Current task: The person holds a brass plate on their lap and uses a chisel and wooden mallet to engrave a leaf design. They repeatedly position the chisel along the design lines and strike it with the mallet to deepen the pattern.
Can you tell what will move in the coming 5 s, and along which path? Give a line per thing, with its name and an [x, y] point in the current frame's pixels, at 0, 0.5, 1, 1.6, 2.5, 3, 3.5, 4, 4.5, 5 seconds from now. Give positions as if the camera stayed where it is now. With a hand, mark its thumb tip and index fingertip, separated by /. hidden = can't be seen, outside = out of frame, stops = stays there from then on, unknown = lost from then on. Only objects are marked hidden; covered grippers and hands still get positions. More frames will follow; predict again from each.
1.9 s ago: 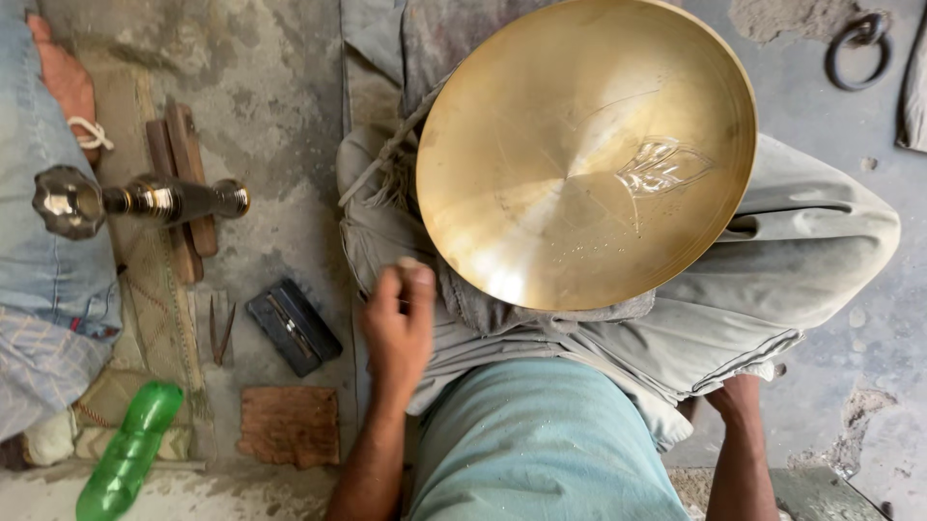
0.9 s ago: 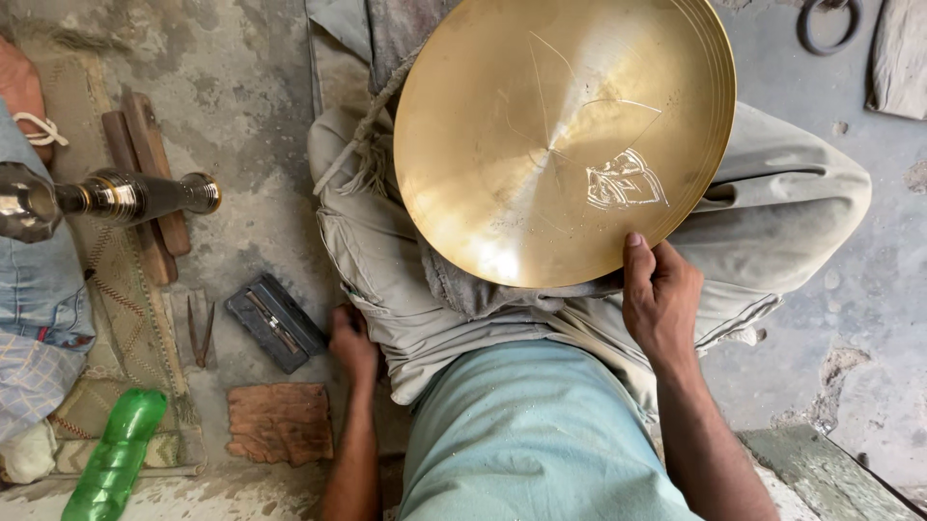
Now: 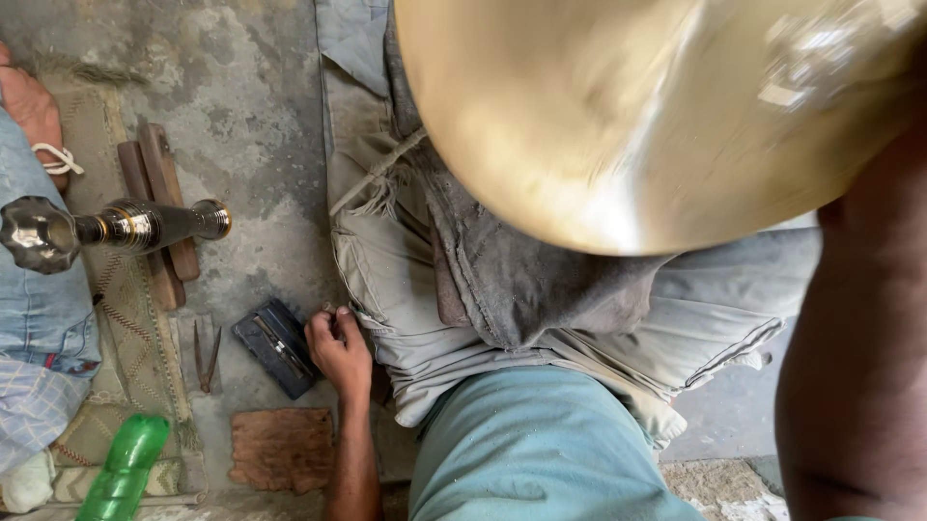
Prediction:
round brass plate: [659, 80] [720, 56] [796, 27] [520, 171] [524, 172] [551, 176] [540, 178] [549, 176] stops
small engraving chisel: [330, 314] [391, 289] [390, 188] [530, 383] [336, 210] [356, 199] [474, 362] [417, 364] [468, 345] [602, 278]
knotted whitish rope: [381, 169] [381, 169] [523, 92] [581, 321] [516, 125] [495, 127] [528, 110] stops
grey padding cloth: [536, 282] [536, 282] [536, 282] [536, 282] [536, 282] [536, 282] [524, 340] [486, 341] [530, 328] [530, 328]
left hand: [342, 299]/[336, 302] [403, 259]/[395, 250] [426, 179]/[399, 174] [560, 370]/[549, 345] [363, 174]/[352, 166] [372, 172]/[364, 172] [497, 357]/[475, 365] [437, 356]/[409, 374] [459, 358]/[471, 325] [448, 273]/[421, 247]

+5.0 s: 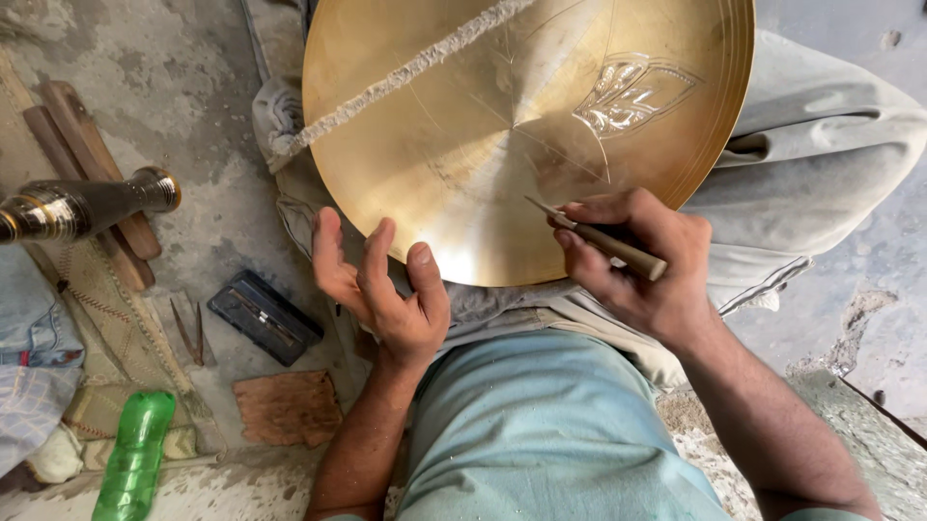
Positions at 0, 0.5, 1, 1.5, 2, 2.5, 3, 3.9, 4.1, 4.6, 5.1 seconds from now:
round brass plate: [527, 113] [540, 91] [546, 95] [553, 100] [554, 98] [559, 102] [559, 104] [558, 98] [558, 94] [547, 98] [540, 96]
small engraving chisel: [598, 239] [616, 206] [607, 206] [606, 212] [609, 214] [614, 231] [612, 238] [606, 263] [607, 267] [668, 241] [647, 246]
left hand: [420, 247]/[383, 221] [427, 235]/[385, 194] [434, 237]/[389, 198] [441, 241]/[397, 201] [447, 241]/[403, 203] [451, 238]/[409, 200] [451, 240]/[409, 203] [449, 240]/[408, 202] [447, 240]/[405, 202] [440, 238]/[396, 200] [440, 237]/[396, 202]
right hand: [573, 236]/[586, 217] [584, 205]/[577, 182] [583, 207]/[589, 189] [582, 213]/[586, 197] [585, 214]/[589, 193] [590, 225]/[588, 210] [588, 237]/[585, 221] [583, 265]/[577, 250] [585, 268]/[576, 256] [643, 244]/[634, 232] [627, 237]/[638, 225]

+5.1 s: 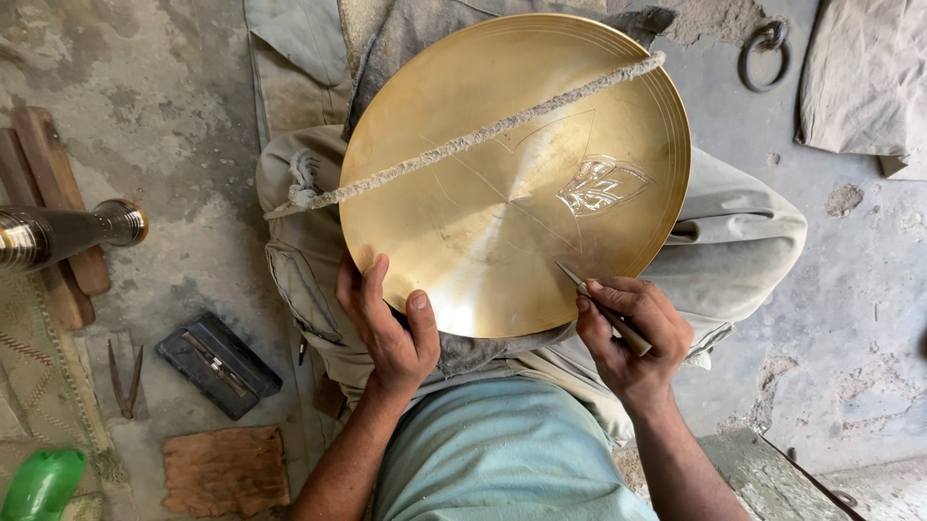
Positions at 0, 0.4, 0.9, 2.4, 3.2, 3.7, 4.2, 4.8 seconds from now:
small engraving chisel: [605, 310] [595, 303] [598, 311] [578, 345] [542, 290] [538, 293] [540, 308] [554, 316]
right hand: [588, 301]/[597, 291] [580, 297]/[591, 283] [582, 303]/[589, 289] [558, 335]/[566, 328] [539, 293]/[528, 279] [537, 298]/[524, 285] [543, 312]/[524, 299] [558, 320]/[543, 311]

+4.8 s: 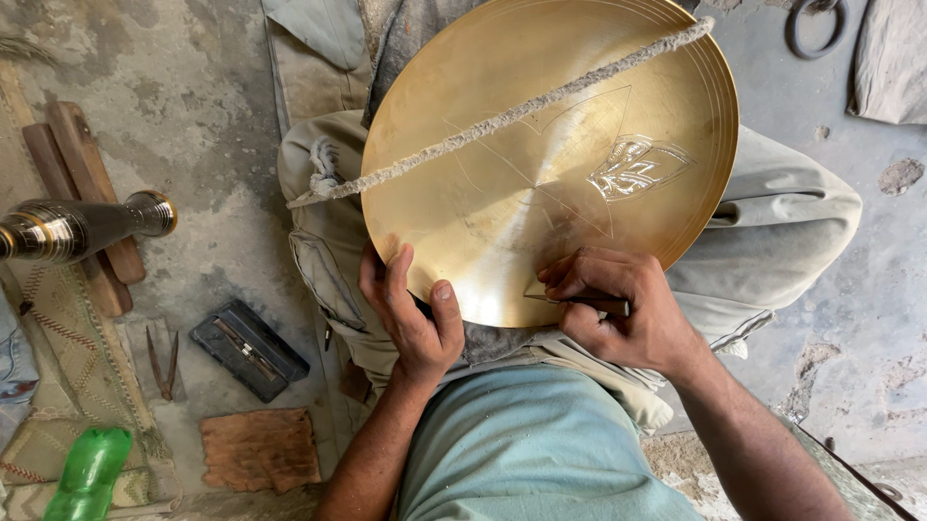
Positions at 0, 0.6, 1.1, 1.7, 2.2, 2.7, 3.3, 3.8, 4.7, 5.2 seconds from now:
small engraving chisel: [579, 302] [624, 294] [637, 384] [406, 301] [483, 205] [544, 193] [435, 229] [446, 243] [523, 210] [448, 213]
wooden mallet stick: hidden hidden hidden hidden [862, 315] [805, 146] [825, 193] [805, 212] [814, 207] [788, 140]
left hand: [443, 284]/[404, 246] [435, 283]/[395, 251] [594, 392]/[606, 355] [442, 308]/[418, 284] [515, 224]/[495, 192] [569, 214]/[551, 183] [462, 238]/[446, 212] [468, 246]/[454, 230] [554, 224]/[534, 203] [486, 223]/[466, 209]
right hand: [584, 307]/[568, 298] [612, 299]/[609, 286] [630, 384]/[646, 368] [648, 272]/[669, 260] [802, 303]/[851, 293] [788, 218]/[853, 148] [768, 205]/[798, 199] [759, 218]/[780, 212] [756, 218]/[788, 204] [744, 207]/[814, 141]

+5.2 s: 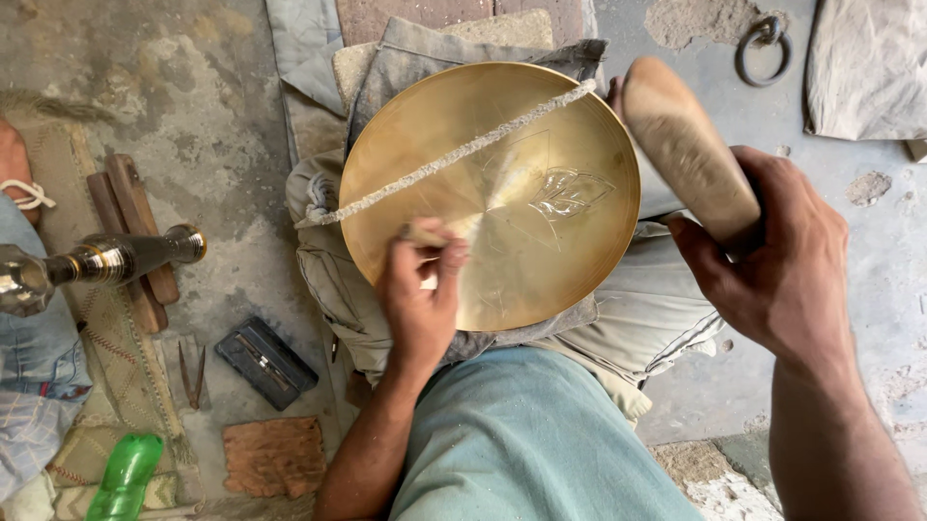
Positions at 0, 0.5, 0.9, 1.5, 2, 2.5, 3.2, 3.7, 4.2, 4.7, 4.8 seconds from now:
round brass plate: [490, 197] [482, 191] [488, 190] [471, 193] stops
small engraving chisel: [424, 237] [317, 238] [319, 235] [455, 193] [458, 198] [455, 202] [441, 205] [436, 215] [430, 225] [431, 231] [432, 237]
wooden mallet stick: [702, 166] [641, 217] [655, 259] [628, 138] [651, 142] [651, 137] [632, 134] [610, 139] [592, 148] [591, 139] [597, 130]
left hand: [457, 245]/[441, 233] [351, 238]/[334, 229] [367, 227]/[336, 209] [473, 214]/[456, 183] [476, 211]/[455, 185] [472, 213]/[448, 189] [466, 221]/[445, 208] [465, 226]/[444, 220] [461, 232]/[442, 233] [462, 235]/[444, 237] [464, 237]/[446, 240]
right hand: [674, 224]/[724, 167] [594, 258]/[640, 233] [600, 284]/[638, 253] [622, 207]/[661, 124] [615, 147]/[587, 90] [622, 143]/[588, 85] [607, 137]/[562, 77] [589, 139]/[540, 84] [557, 139]/[511, 100] [517, 131]/[474, 97] [519, 142]/[479, 102]

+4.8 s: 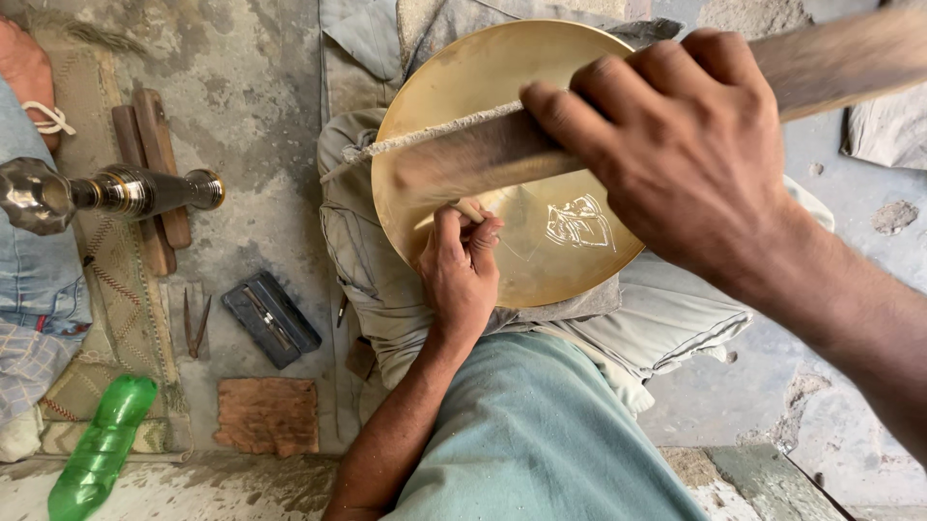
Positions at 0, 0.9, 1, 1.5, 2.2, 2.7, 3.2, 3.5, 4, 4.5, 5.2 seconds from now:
small engraving chisel: [466, 211] [466, 229] [468, 227] [478, 234] [484, 240] [483, 237] [401, 241] [333, 208] [382, 251] [394, 269] [343, 259]
wooden mallet stick: [666, 111] [671, 125] [663, 127] [666, 127] [661, 149] [623, 163] [735, 176] [846, 322] [702, 389] [686, 392] [683, 395]
left hand: [499, 215]/[479, 216] [504, 228]/[482, 228] [504, 230]/[483, 228] [510, 235]/[490, 237] [520, 241]/[494, 245] [521, 245]/[500, 246] [429, 238]/[409, 235] [369, 215]/[354, 206] [409, 251]/[396, 254] [423, 270]/[410, 276] [373, 260]/[359, 247]
right hand: [582, 117]/[547, 71] [565, 146]/[530, 103] [577, 147]/[533, 104] [564, 155]/[525, 114] [575, 164]/[542, 121] [586, 173]/[545, 128] [756, 243]/[784, 183] [785, 321]/[845, 310] [677, 361]/[711, 365] [684, 347]/[716, 353] [683, 349]/[724, 348]

